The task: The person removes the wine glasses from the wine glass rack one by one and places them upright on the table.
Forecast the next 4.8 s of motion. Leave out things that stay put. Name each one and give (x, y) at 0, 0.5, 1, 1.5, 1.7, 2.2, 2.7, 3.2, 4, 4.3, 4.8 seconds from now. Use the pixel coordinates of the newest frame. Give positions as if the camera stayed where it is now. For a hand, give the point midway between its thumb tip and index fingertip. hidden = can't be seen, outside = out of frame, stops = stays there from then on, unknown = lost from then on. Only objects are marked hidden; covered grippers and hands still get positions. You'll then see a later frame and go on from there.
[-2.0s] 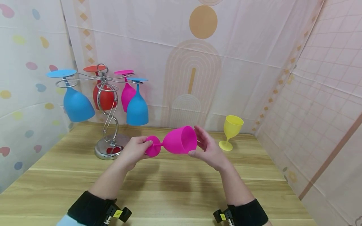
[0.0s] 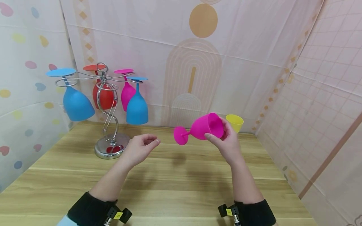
pink plastic wine glass: (203, 128) (216, 126) (228, 127) (235, 131) (236, 132) (240, 136) stops
left hand: (151, 139) (151, 141) (150, 146) stops
right hand: (202, 125) (214, 122) (223, 123) (230, 124) (232, 126) (235, 129) stops

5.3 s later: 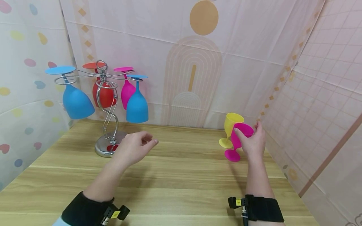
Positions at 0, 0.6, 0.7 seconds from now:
left hand: (147, 140) (143, 131) (141, 129)
right hand: (238, 124) (229, 121) (227, 121)

